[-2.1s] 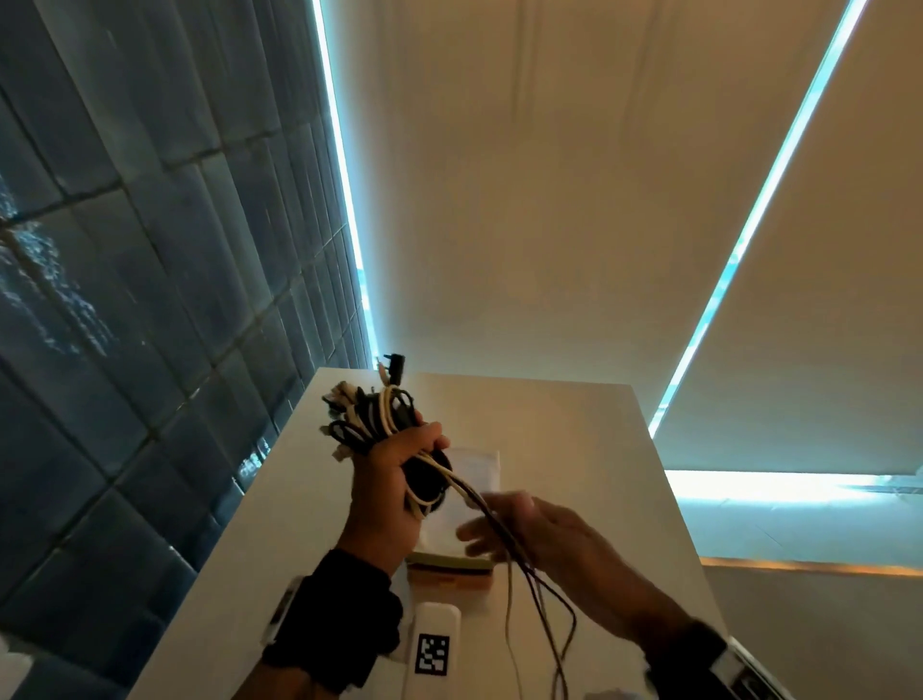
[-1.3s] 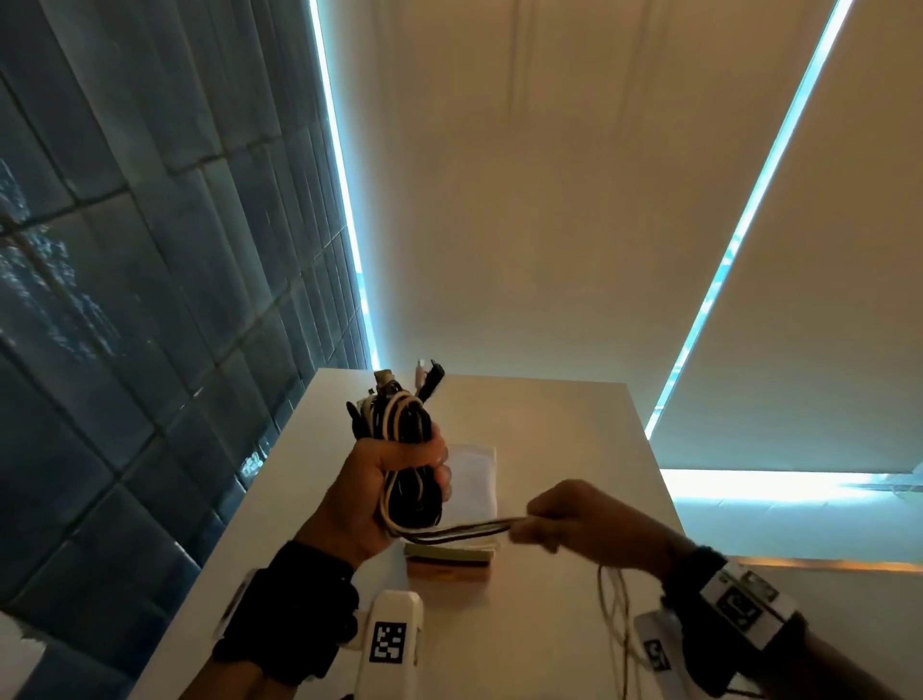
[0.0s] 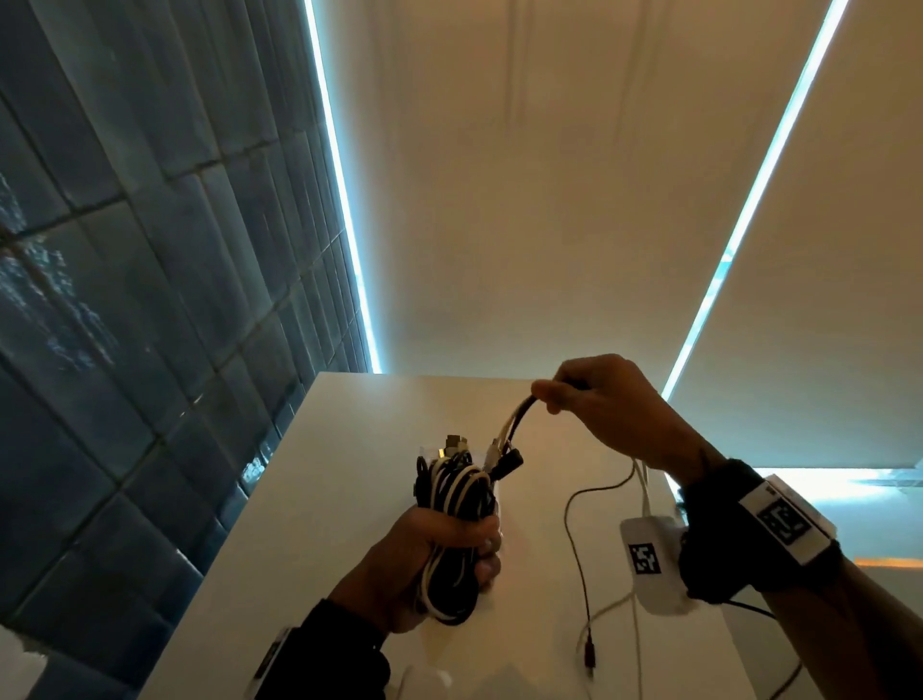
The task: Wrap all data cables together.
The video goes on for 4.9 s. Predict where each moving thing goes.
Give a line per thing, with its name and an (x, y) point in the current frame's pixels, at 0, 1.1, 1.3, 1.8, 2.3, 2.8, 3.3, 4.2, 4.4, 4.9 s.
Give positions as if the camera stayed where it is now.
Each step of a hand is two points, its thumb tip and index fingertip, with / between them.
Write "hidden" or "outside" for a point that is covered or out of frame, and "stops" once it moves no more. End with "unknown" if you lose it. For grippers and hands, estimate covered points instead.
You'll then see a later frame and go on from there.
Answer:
bundle of black and white data cables: (456, 534) (382, 437) (379, 431) (427, 435) (472, 497) (460, 497) (460, 504) (464, 510) (448, 505) (431, 473)
left hand: (501, 537)/(497, 524) (424, 421)/(411, 423) (412, 400)/(405, 407) (462, 396)/(466, 395) (513, 498)/(521, 477) (499, 504)/(508, 476) (497, 521)/(515, 487) (516, 490)/(515, 478) (472, 462)/(489, 455) (467, 452)/(476, 436)
right hand: (533, 381)/(545, 409) (457, 502)/(446, 515) (470, 500)/(456, 539) (470, 551)/(445, 572) (507, 529)/(504, 520) (497, 481)/(488, 456) (511, 470)/(505, 449) (478, 415)/(475, 426) (471, 450)/(461, 435) (450, 511)/(432, 469)

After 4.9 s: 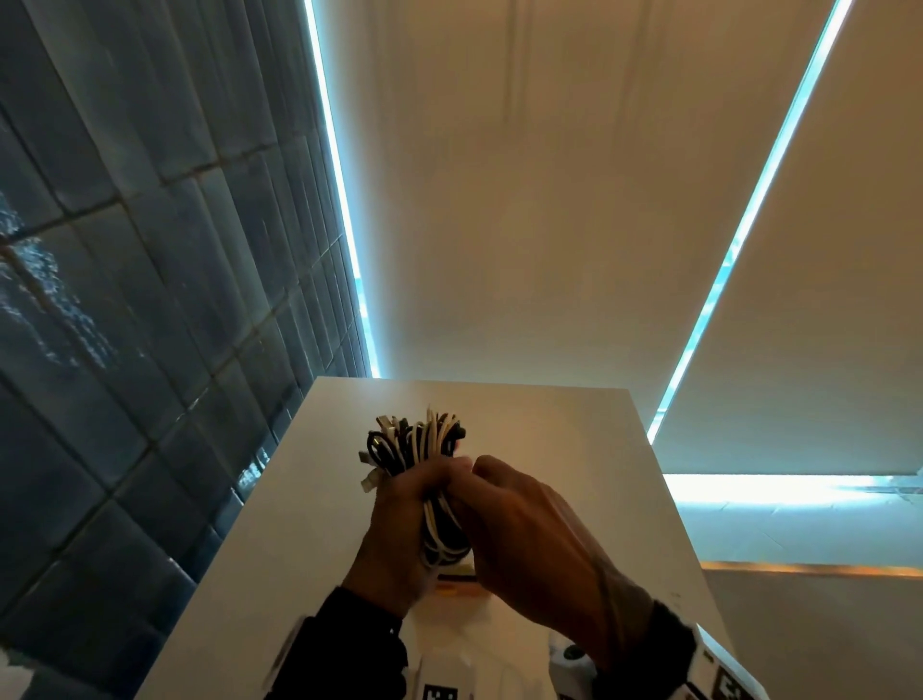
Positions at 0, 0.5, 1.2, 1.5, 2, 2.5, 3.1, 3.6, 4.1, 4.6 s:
bundle of black and white data cables: (428, 483) (366, 452) (453, 509) (458, 552) (445, 559) (438, 540) (448, 511) (415, 510) (436, 522) (438, 527)
left hand: (465, 462)/(474, 445) (399, 431)/(388, 419) (490, 522)/(511, 479) (496, 559)/(532, 504) (480, 569)/(514, 519) (472, 543)/(480, 515) (475, 470)/(481, 469) (452, 492)/(447, 489) (475, 533)/(472, 510) (475, 521)/(492, 495)
right hand: (447, 524)/(429, 480) (491, 518)/(468, 543) (500, 532)/(526, 544) (513, 492)/(511, 489) (526, 468)/(529, 468) (545, 485)/(532, 489) (487, 500)/(489, 504) (473, 553)/(486, 546) (516, 522)/(510, 500) (462, 495)/(466, 489)

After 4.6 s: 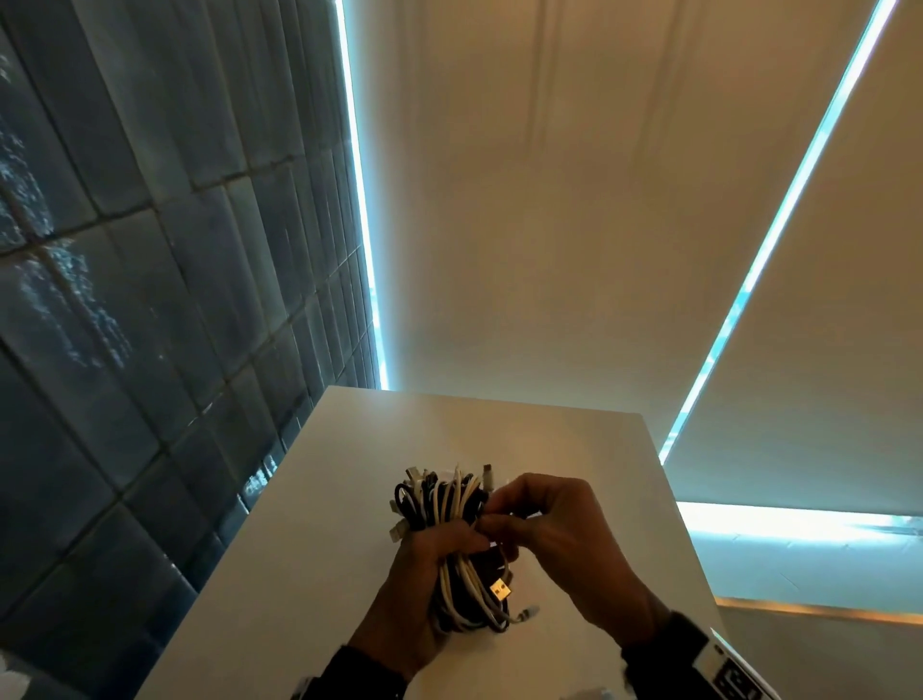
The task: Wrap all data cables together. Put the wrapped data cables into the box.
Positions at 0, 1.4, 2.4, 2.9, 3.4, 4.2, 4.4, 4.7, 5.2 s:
bundle of black and white data cables: (454, 551) (447, 523) (398, 575) (338, 637) (356, 646) (384, 659) outside outside outside
reddish-brown box drawer: (471, 614) (471, 614) (471, 614) (471, 614) (444, 611) (429, 648) stops
left hand: (493, 548)/(511, 521) (493, 546)/(489, 528) (437, 620)/(446, 604) outside (365, 693)/outside outside/(395, 669) outside unknown
right hand: (481, 519)/(485, 514) (439, 561)/(450, 500) (365, 603)/(389, 562) (455, 643)/(448, 644) (459, 633)/(459, 630) outside (460, 630)/outside unknown

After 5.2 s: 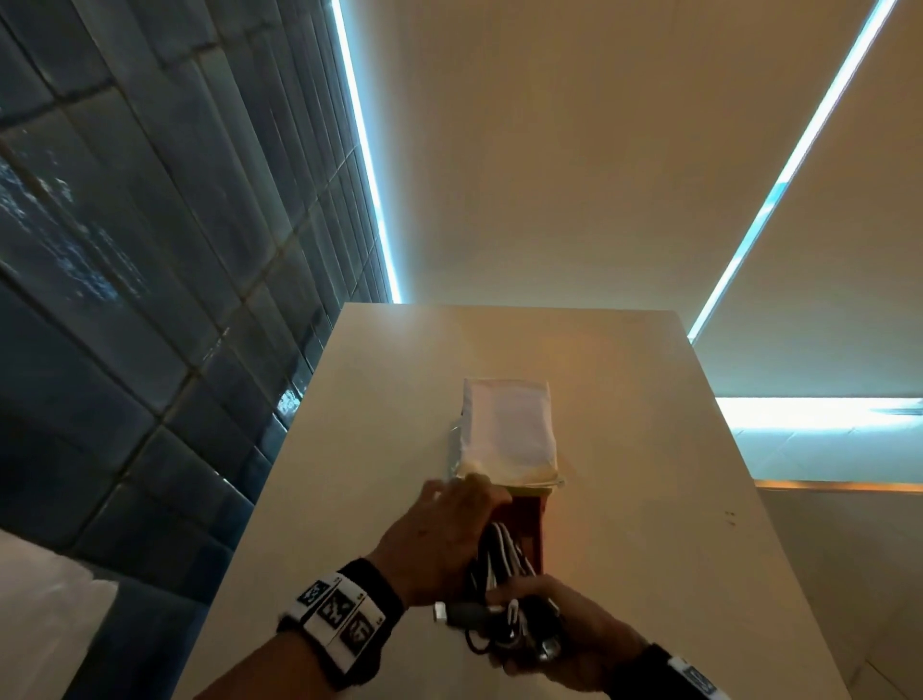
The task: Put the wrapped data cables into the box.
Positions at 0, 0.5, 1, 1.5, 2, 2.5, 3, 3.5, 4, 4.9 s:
bundle of black and white data cables: (509, 599) (499, 540) (486, 531) (491, 534) (495, 538) (501, 538) stops
reddish-brown box drawer: (519, 540) (500, 542) (496, 536) (502, 544) stops
left hand: (489, 575)/(502, 504) (473, 569)/(469, 554) (469, 553)/(475, 559) (474, 566)/(461, 556) (443, 570)/(462, 548) (469, 570)/(482, 546) (497, 575)/(480, 557) (487, 555)/(475, 547) (458, 498)/(450, 485) (505, 553)/(499, 550)
right hand: (482, 615)/(469, 622) (492, 523)/(475, 540) (479, 530)/(481, 523) (481, 512)/(504, 506) (521, 547)/(530, 555) (517, 551)/(521, 549) (525, 552)/(527, 568) (530, 560)/(532, 574) (509, 559)/(517, 546) (533, 559)/(532, 570)

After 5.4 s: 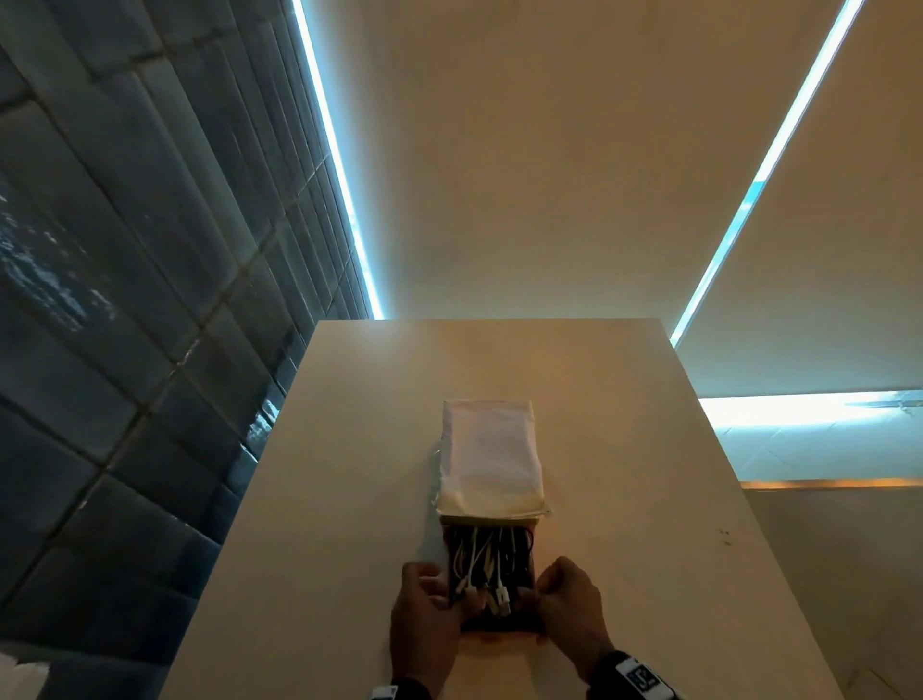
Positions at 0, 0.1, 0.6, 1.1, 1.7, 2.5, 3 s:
bundle of black and white data cables: (489, 573) (488, 570) (489, 557) (489, 559) (486, 549) hidden hidden
reddish-brown box drawer: (490, 583) (490, 578) (489, 571) (489, 570) (487, 561) (492, 540) (485, 534)
left hand: (483, 596)/(444, 578) (483, 589)/(449, 567) (474, 573)/(463, 579) (483, 577)/(472, 570) (461, 575)/(461, 555) (466, 533)/(460, 527) (459, 523)/(444, 506)
right hand: (523, 594)/(542, 594) (526, 587)/(540, 583) (505, 578)/(518, 518) (502, 572)/(513, 546) (508, 564)/(529, 547) (529, 531)/(540, 533) (513, 538)/(524, 515)

